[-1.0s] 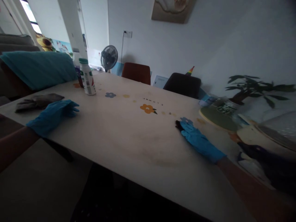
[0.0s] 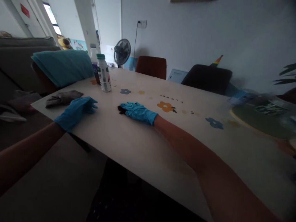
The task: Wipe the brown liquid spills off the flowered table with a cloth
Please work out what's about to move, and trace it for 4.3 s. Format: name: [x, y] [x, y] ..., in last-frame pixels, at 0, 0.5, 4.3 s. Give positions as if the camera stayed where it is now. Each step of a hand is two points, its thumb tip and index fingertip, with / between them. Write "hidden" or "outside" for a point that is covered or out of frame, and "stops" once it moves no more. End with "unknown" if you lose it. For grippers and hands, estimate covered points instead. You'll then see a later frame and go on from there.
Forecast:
black wiping cloth: [123, 110] [118, 120] [190, 144]
right hand: [123, 113]/[119, 106] [118, 125]/[111, 118] [194, 150]/[185, 144]

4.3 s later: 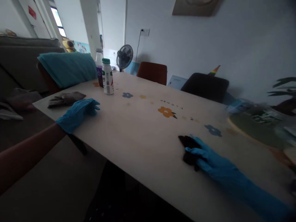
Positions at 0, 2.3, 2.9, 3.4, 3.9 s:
black wiping cloth: [191, 151] [159, 95] [121, 102] [127, 129] [147, 123]
right hand: [194, 157]/[185, 150] [152, 94]/[154, 93] [125, 106]/[118, 105] [134, 128]/[133, 134] [147, 123]/[144, 115]

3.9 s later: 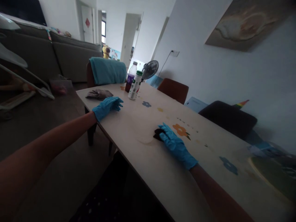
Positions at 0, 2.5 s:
black wiping cloth: [160, 134] [180, 134]
right hand: [160, 134]/[158, 126] [181, 125]/[181, 128]

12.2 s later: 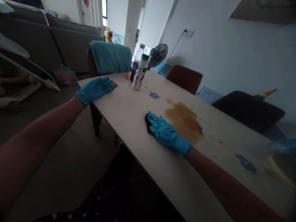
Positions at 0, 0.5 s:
black wiping cloth: [149, 123] [148, 134]
right hand: [149, 127]/[145, 118] [150, 141]/[143, 129]

